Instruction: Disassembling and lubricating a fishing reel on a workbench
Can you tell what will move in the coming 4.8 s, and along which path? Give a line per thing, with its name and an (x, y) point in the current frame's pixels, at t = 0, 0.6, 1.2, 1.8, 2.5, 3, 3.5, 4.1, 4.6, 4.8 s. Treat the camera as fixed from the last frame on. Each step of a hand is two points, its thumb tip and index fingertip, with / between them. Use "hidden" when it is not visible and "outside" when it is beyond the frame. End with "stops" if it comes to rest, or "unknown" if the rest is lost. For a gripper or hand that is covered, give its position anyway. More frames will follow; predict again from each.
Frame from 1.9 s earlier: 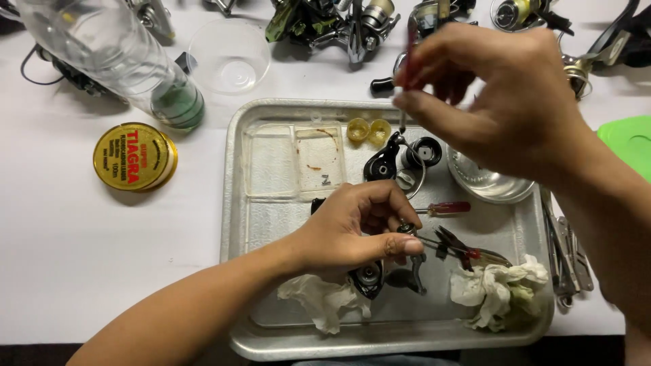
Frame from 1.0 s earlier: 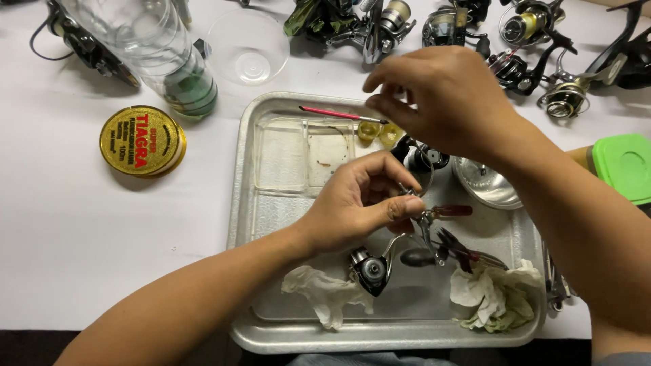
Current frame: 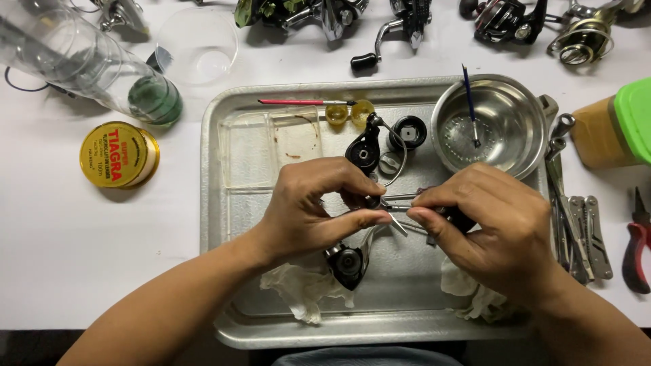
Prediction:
reel crank handle with black knob: (403, 208) (401, 193) (398, 188) (394, 199) (394, 207) (397, 204) (408, 217) (287, 254) (284, 250) (285, 244)
left hand: (390, 222)/(378, 195) (357, 183)/(347, 166) (355, 178)/(337, 164) (369, 213)/(345, 172) (373, 219)/(346, 184) (379, 209)/(362, 191) (389, 214)/(389, 201) (269, 226)/(272, 235) (270, 246)/(264, 244) (263, 235)/(266, 237)
right hand: (409, 206)/(419, 206) (410, 217)/(423, 200) (414, 212)/(418, 192) (410, 227)/(419, 206) (407, 237)/(424, 218) (416, 224)/(421, 210) (409, 231)/(422, 215) (463, 218)/(484, 194) (469, 207)/(482, 193) (469, 207)/(483, 197)

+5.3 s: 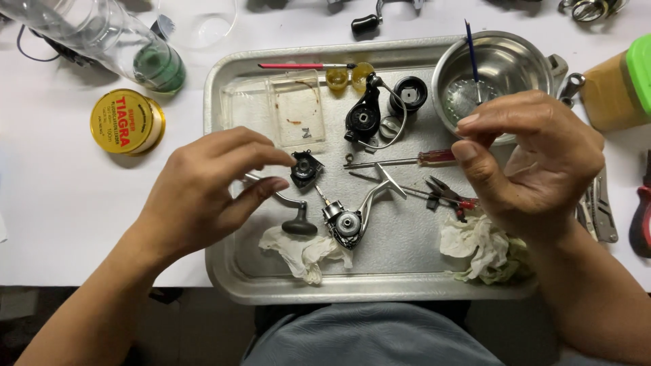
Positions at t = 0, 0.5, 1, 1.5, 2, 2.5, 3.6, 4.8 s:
open reel body with silver foot: (348, 224) (348, 224) (348, 224) (348, 224) (348, 224) (347, 226) (366, 215) (365, 219)
left hand: (288, 183)/(287, 164) (276, 85)/(283, 68) (286, 118)/(277, 101) (284, 118)/(277, 109) (286, 118)/(278, 112) (284, 120)/(278, 111) (285, 123)/(281, 114) (286, 124)/(284, 119)
right hand: (461, 136)/(473, 130) (411, 162)/(412, 157) (375, 191)/(355, 182) (360, 195)/(363, 186) (458, 108)/(472, 104) (357, 206)/(356, 192) (377, 177)/(378, 178) (377, 183)/(375, 179)

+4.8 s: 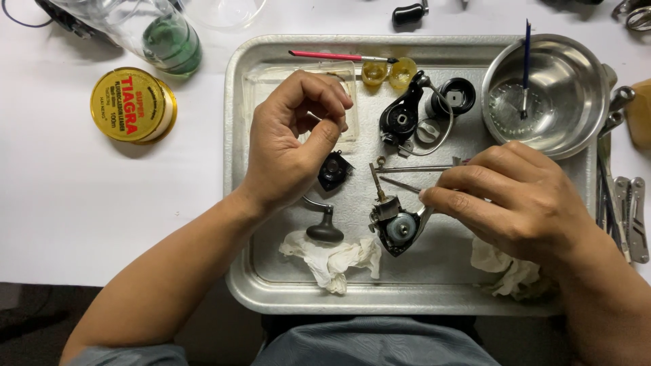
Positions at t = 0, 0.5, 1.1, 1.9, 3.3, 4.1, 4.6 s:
red-handled paintbrush: (343, 57) (343, 57) (343, 57) (343, 57) (343, 57) (343, 57) (325, 47)
open reel body with silver foot: (401, 227) (406, 227) (409, 212) (400, 227) (383, 189) (321, 59) (351, 83)
left hand: (334, 123)/(337, 118) (340, 120)/(343, 113) (340, 123)/(346, 115) (355, 201)/(342, 128) (374, 215)/(378, 166) (331, 91)/(289, 62) (345, 115)/(323, 72)
right hand: (433, 196)/(428, 191) (427, 196)/(437, 193) (434, 184)/(439, 178) (443, 197)/(436, 200) (622, 118)/(628, 105) (376, 36)/(371, 32) (351, 39)/(353, 33)

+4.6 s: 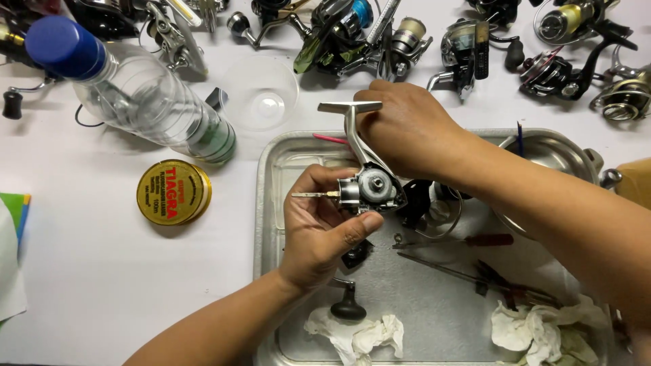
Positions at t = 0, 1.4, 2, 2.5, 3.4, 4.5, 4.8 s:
red-handled paintbrush: (346, 141) (567, 274) (552, 284) (541, 300) (550, 297) (547, 300) (540, 302)
open reel body with silver foot: (375, 186) (450, 267) (450, 269) (453, 267) (457, 274) (455, 268) (453, 266)
left hand: (374, 219)/(353, 180) (439, 296)/(433, 258) (439, 297)/(436, 259) (441, 302)/(428, 261) (444, 308)/(432, 264) (441, 306)/(430, 255) (438, 303)/(421, 253)
right hand: (369, 136)/(370, 131) (536, 276)/(552, 270) (511, 279)/(533, 271) (509, 303)/(532, 288) (514, 294)/(524, 293) (506, 297)/(528, 285) (501, 296)/(532, 288)

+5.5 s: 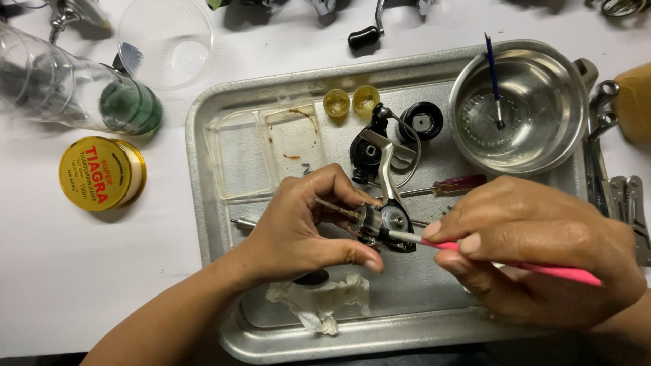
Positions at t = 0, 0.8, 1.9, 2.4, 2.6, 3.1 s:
red-handled paintbrush: (491, 257) (497, 273) (526, 263) (527, 275) (507, 269) (508, 243)
left hand: (377, 272)/(357, 212) (377, 262)/(355, 209) (375, 258)/(337, 208) (374, 258)/(338, 210) (374, 258)/(338, 209) (374, 265)/(347, 218)
right hand: (447, 256)/(469, 241) (448, 267)/(473, 262) (478, 240)/(505, 246) (473, 259)/(487, 268) (456, 259)/(489, 259) (456, 238)/(492, 231)

